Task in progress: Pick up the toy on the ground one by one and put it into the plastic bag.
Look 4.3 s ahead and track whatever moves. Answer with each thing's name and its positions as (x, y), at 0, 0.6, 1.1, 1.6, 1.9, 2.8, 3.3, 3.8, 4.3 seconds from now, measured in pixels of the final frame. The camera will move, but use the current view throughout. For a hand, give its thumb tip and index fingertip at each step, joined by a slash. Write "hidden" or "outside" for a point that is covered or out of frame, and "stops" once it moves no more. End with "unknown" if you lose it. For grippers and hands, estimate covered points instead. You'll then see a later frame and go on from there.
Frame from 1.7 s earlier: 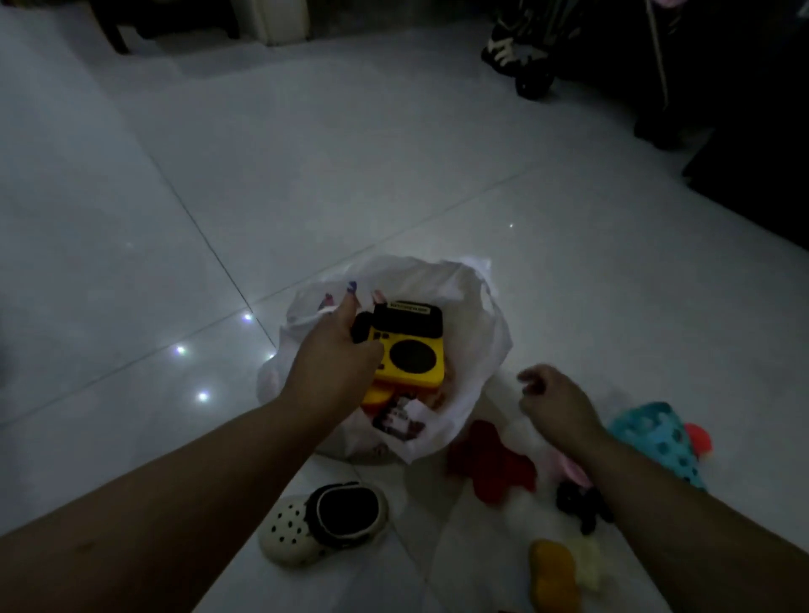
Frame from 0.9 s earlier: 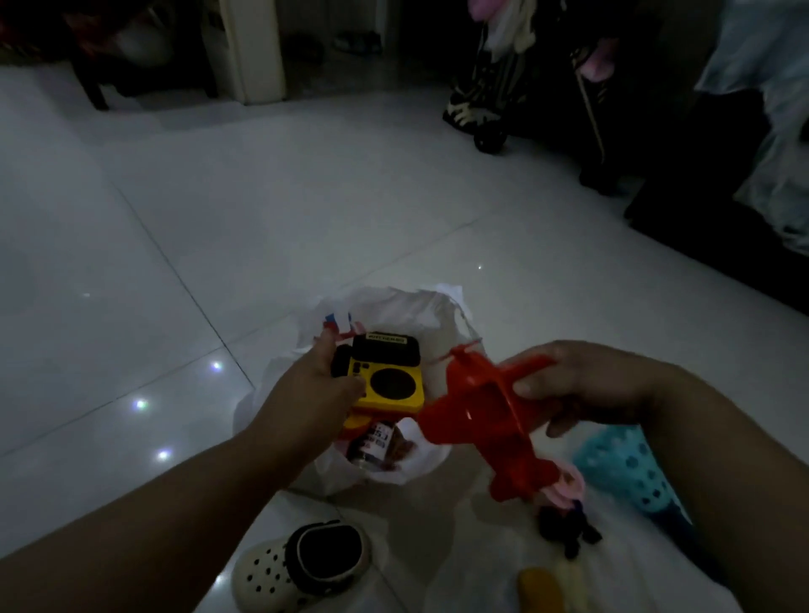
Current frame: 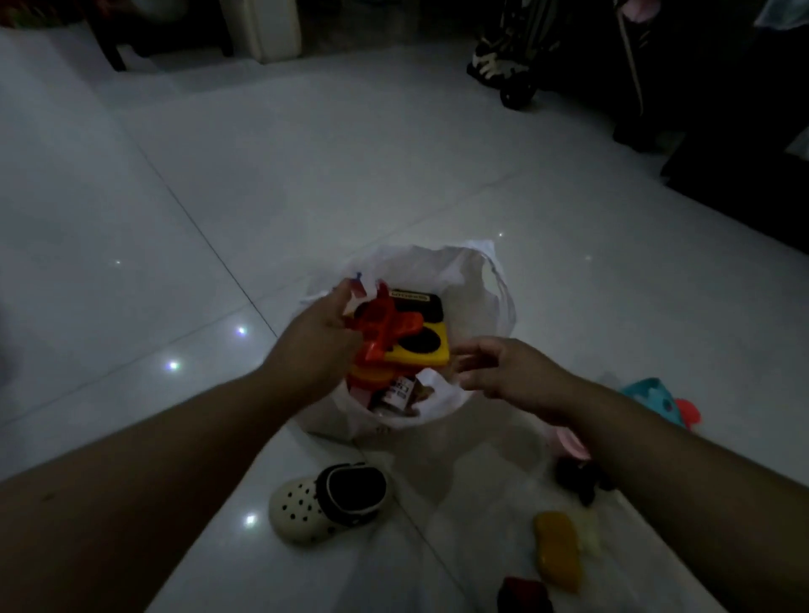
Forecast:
white plastic bag: (404, 339) (425, 343) stops
dark red toy car: (523, 597) outside (448, 314) hidden hidden hidden hidden hidden hidden
pale yellow flower-shaped toy: (589, 533) (589, 533) (589, 533) (589, 533) hidden hidden (587, 528) (580, 522) (574, 516)
small dark toy figure: (580, 476) (580, 476) (580, 476) (580, 476) (580, 476) (580, 476) (580, 476) (580, 476) (561, 474)
left hand: (364, 328)/(359, 271) (367, 355)/(360, 282) (370, 354)/(355, 272) (376, 338)/(359, 268) (367, 355)/(359, 280) (376, 340)/(366, 264) (378, 349)/(373, 273) (368, 350)/(367, 276) (368, 350)/(368, 276)
right hand: (457, 378)/(444, 351) outside (401, 346)/(418, 313) (469, 397)/(454, 373) (559, 584)/(514, 496) (414, 327)/(412, 304) (581, 522)/(567, 472) (569, 517)/(551, 501) (568, 477)/(572, 489)

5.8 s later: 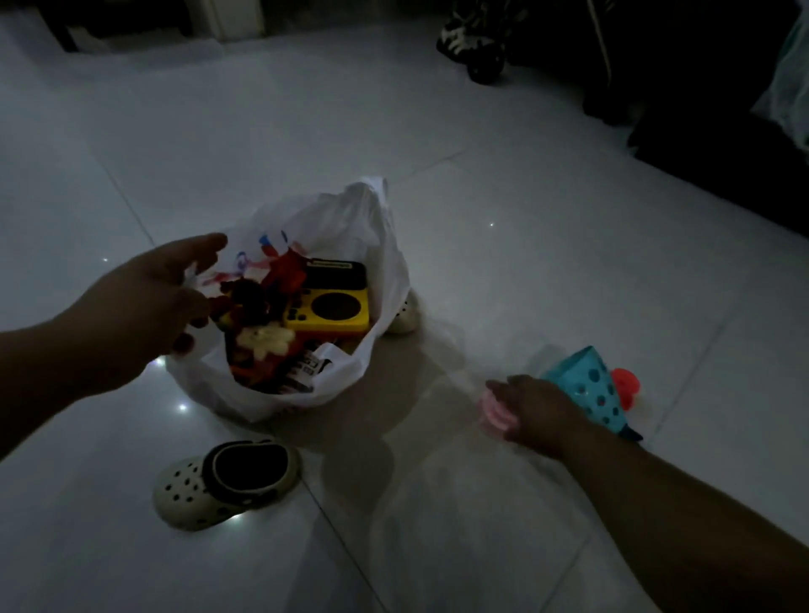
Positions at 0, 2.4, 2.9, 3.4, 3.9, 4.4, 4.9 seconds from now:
pink round toy: (497, 409) (216, 300) stops
red spool-shaped toy: (624, 387) (624, 387) (491, 350) (369, 317) (256, 286) (247, 274) (247, 274)
teal ball catcher with dark handle: (590, 391) hidden (537, 403) (537, 403) (537, 403) (537, 403) (584, 380)

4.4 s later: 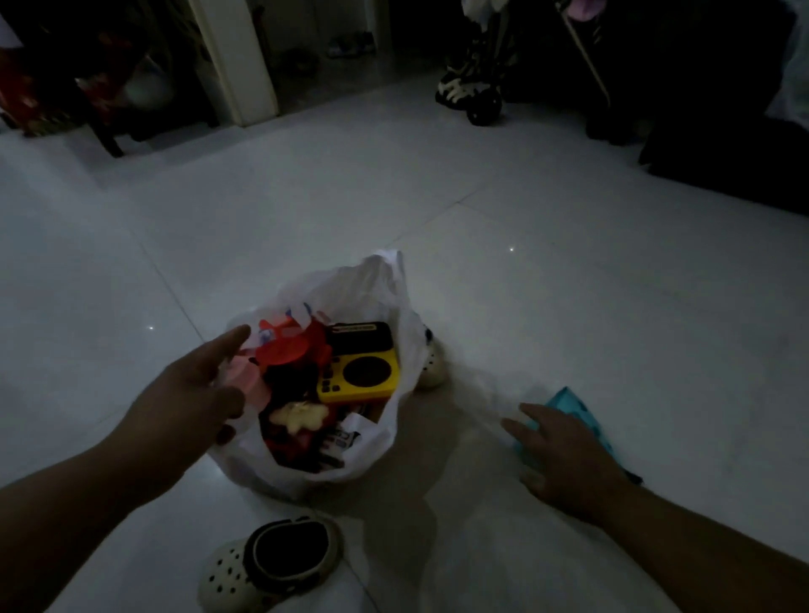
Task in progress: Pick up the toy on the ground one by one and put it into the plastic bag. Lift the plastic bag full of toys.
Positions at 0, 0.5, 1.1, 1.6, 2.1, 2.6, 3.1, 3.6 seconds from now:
white plastic bag: (319, 377) (325, 382) (314, 408) (304, 390) (278, 378) (247, 368) (246, 339) (661, 338)
pale yellow flower-shaped toy: (300, 416) (300, 416) (300, 416) (300, 416) (300, 416) (278, 391) (252, 360) (576, 346)
teal ball catcher with dark handle: (575, 427) (627, 432) (304, 245) (284, 345) (263, 333) (218, 342) (205, 261) (669, 241)
left hand: (236, 407)/(248, 323) (241, 404)/(253, 319) (241, 393)/(241, 316) (228, 378)/(208, 303) (225, 344)/(202, 285) (162, 304)/(148, 251) (177, 182)/(197, 121) (632, 164)/(666, 128)
right hand: (520, 496)/(507, 426) (597, 418)/(595, 403) (359, 278)/(325, 259) (317, 395)/(300, 377) (290, 417)/(242, 378) (345, 252)/(351, 272) (367, 144)/(359, 148) outside

